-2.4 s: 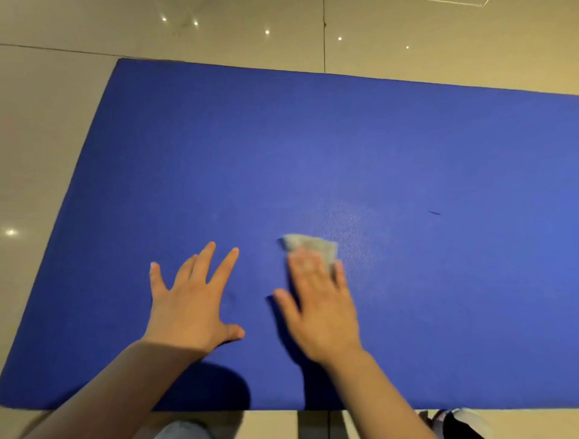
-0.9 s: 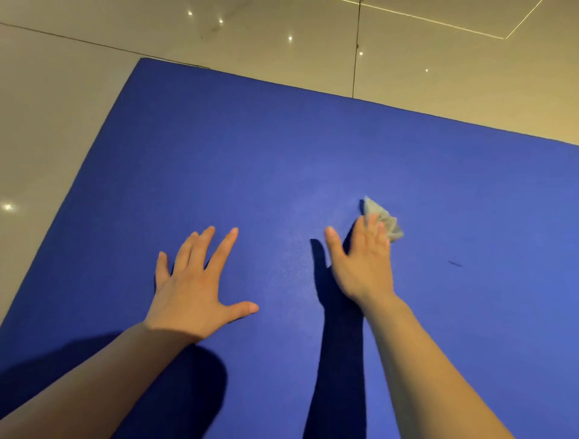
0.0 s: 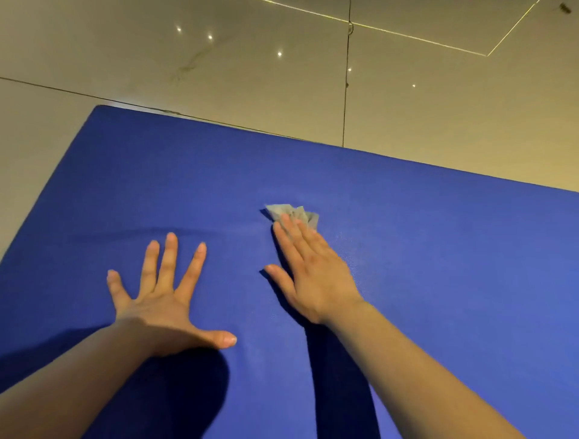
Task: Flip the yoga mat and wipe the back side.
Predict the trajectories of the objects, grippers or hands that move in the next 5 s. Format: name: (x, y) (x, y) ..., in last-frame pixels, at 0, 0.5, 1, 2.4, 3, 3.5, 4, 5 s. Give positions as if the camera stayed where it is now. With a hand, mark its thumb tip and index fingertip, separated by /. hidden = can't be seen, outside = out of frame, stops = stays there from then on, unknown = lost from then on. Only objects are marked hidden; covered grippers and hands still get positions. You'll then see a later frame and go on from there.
grey-white wet wipe: (294, 216) (298, 166) (342, 150) (235, 385) outside outside outside outside
left hand: (242, 342)/(199, 242) (246, 338)/(202, 240) (246, 337)/(202, 241) outside/(130, 401) outside outside outside outside
right hand: (268, 259)/(280, 219) (271, 193)/(282, 165) (305, 163)/(321, 144) outside/(223, 410) outside outside outside outside

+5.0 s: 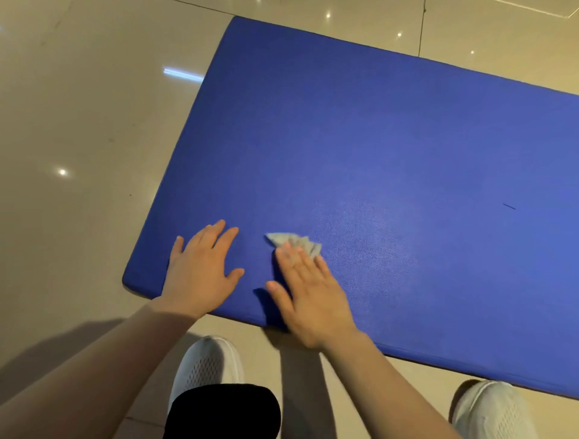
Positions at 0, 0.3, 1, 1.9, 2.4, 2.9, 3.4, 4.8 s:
grey-white wet wipe: (295, 243) (370, 214) (359, 164) (304, 134) (362, 94) (424, 64) (407, 49) (399, 123)
left hand: (244, 262)/(232, 219) (249, 262)/(241, 206) (267, 229)/(248, 179) (256, 166)/(249, 154) (272, 139)/(261, 117) (273, 145)/(259, 120) (273, 143)/(259, 120) (274, 141)/(260, 108)
right hand: (270, 278)/(280, 239) (326, 235)/(350, 212) (315, 185)/(341, 169) (283, 170)/(291, 147) (331, 118)/(349, 100) (391, 72)/(411, 65) (378, 55)/(395, 41) (363, 131)/(375, 134)

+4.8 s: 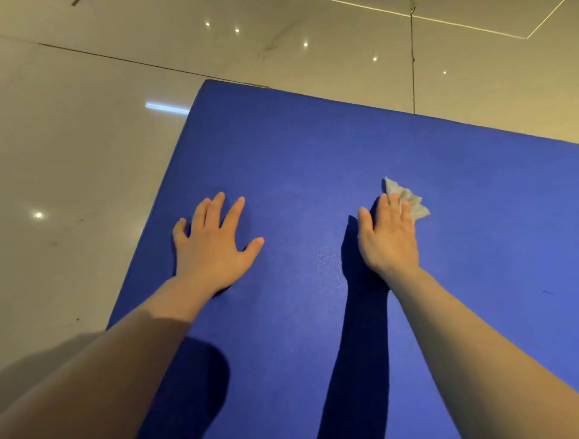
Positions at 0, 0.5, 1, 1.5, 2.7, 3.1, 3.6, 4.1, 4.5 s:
grey-white wet wipe: (405, 199) (387, 268) (264, 368) outside outside outside (225, 429) (177, 402) (217, 384)
left hand: (257, 233)/(239, 192) (161, 330)/(145, 290) (150, 412)/(130, 364) outside/(133, 393) outside outside outside/(231, 436) outside/(191, 399) outside/(209, 383)
right hand: (363, 211)/(376, 207) (348, 305)/(363, 263) outside/(253, 387) outside outside outside/(217, 433) outside/(262, 418) outside/(344, 413) outside/(346, 410)

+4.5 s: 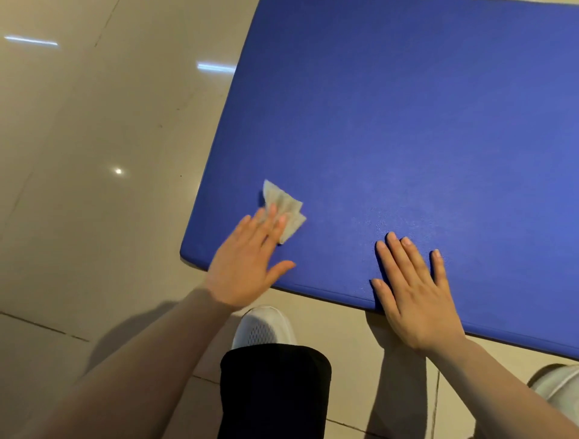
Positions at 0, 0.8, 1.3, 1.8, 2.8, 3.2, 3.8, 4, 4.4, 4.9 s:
grey-white wet wipe: (283, 209) (261, 233) (266, 232) (267, 242) (276, 227) (265, 261) (274, 247) (282, 235) (274, 237) (279, 232)
left hand: (291, 255)/(276, 215) (293, 272)/(263, 232) (279, 241)/(272, 222) (247, 228)/(254, 210) (236, 243)/(222, 208) (232, 251)/(217, 218) (260, 266)/(261, 231) (268, 240)/(268, 228) (264, 240)/(270, 234) (267, 224)/(273, 225)
right hand: (376, 274)/(383, 243) (375, 273)/(381, 244) (299, 266)/(291, 238) (287, 254)/(282, 222) (284, 249)/(279, 249) (281, 295)/(274, 266) (285, 276)/(275, 247) (288, 249)/(285, 229) (283, 238)/(278, 240) (297, 223)/(292, 210)

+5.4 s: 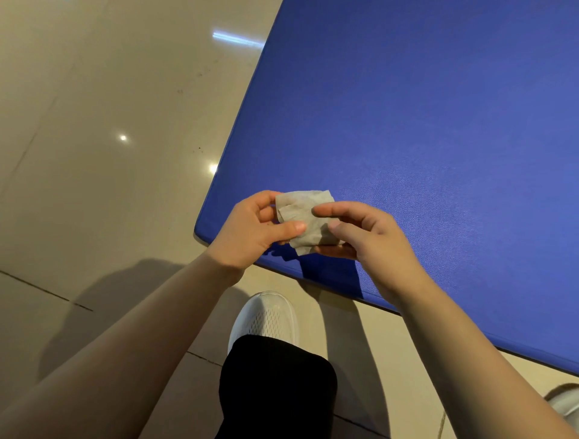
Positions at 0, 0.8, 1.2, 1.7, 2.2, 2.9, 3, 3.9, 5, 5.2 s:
grey-white wet wipe: (306, 220) (309, 217) (306, 241) (306, 242) (304, 237) (364, 163) (436, 142) (351, 90) (409, 8) outside
left hand: (301, 223)/(300, 201) (308, 201)/(318, 191) (242, 178)/(253, 186) (238, 214)/(255, 216) (255, 207)/(245, 182) (253, 211)/(237, 182) (253, 205)/(241, 184) (295, 84)/(275, 64) (298, 86)/(276, 73) (299, 86)/(276, 70)
right hand: (329, 224)/(313, 212) (333, 251)/(320, 249) (312, 297)/(310, 280) (296, 298)/(286, 268) (303, 287)/(299, 253) (323, 200)/(345, 173) (382, 163)/(412, 144) (313, 120)/(326, 102) (359, 32)/(381, 23) (378, 29)/outside

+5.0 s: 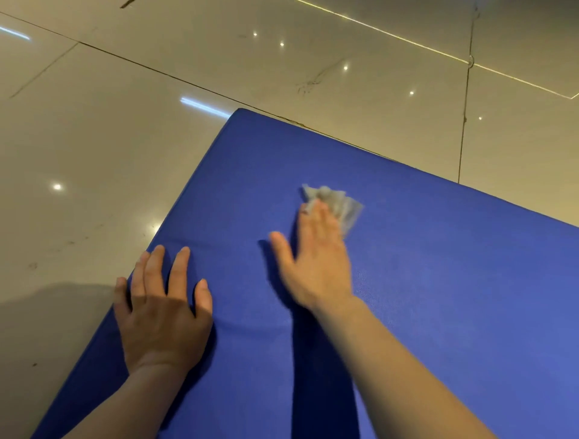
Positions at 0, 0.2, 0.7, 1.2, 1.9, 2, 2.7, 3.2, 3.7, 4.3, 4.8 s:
grey-white wet wipe: (332, 207) (325, 194) (334, 155) (420, 170) (324, 163) (280, 171) (299, 202) (282, 233) (330, 272) (281, 318) (362, 373)
left hand: (196, 284)/(174, 253) (197, 284)/(174, 252) (193, 280)/(173, 254) (195, 281)/(177, 256) (192, 279)/(175, 253) (191, 277)/(174, 253) (195, 284)/(176, 256) (194, 282)/(176, 255) (196, 283)/(176, 252) (198, 280)/(183, 251) (67, 432)/(63, 374)
right hand: (274, 234)/(306, 206) (295, 235)/(314, 188) (286, 162)/(313, 152) (368, 169)/(395, 166) (274, 178)/(303, 159) (229, 199)/(257, 169) (258, 246)/(291, 203) (215, 273)/(259, 229) (268, 299)/(307, 263) (210, 364)/(258, 304) (298, 394)/(338, 353)

